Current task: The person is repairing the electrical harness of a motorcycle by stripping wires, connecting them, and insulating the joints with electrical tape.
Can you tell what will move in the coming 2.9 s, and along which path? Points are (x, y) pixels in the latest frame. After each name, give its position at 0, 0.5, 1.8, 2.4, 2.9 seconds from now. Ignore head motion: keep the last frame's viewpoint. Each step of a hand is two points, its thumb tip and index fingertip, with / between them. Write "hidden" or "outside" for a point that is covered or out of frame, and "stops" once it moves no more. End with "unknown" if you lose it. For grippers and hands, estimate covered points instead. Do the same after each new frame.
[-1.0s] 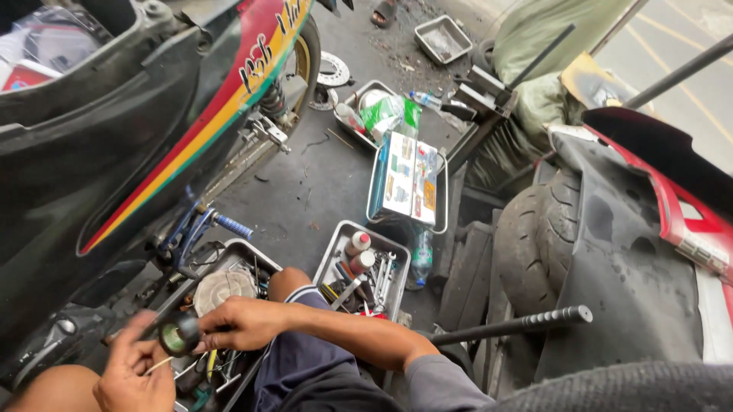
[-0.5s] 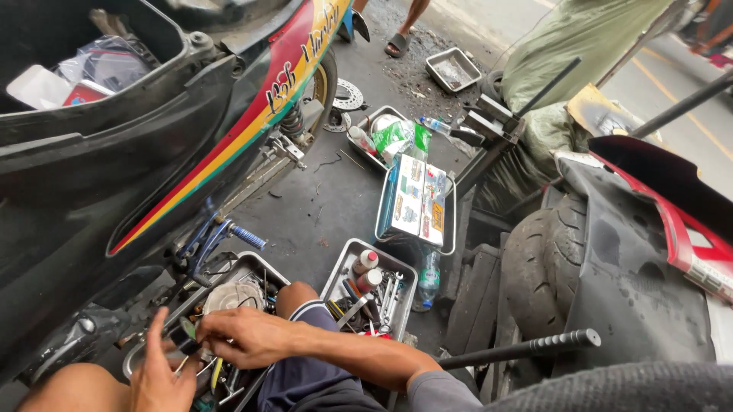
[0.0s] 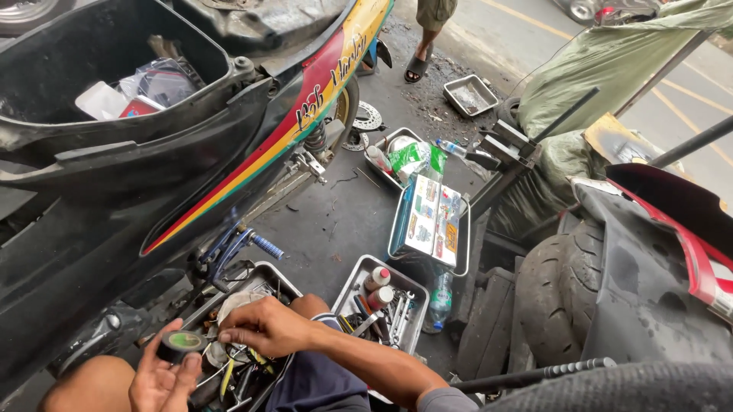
black electrical tape roll: (181, 346) (208, 343) (201, 347) (201, 371) (206, 343)
short pale yellow wire: (165, 365) (184, 371) outside outside outside
left hand: (204, 358)/(183, 324) (189, 356)/(182, 326) (207, 387)/(217, 373) (225, 385)/(208, 341) (193, 367)/(187, 377)
right hand: (225, 339)/(221, 338) (224, 354)/(224, 360) (214, 350)/(229, 356) (219, 355)/(212, 359) (215, 370)/(220, 375)

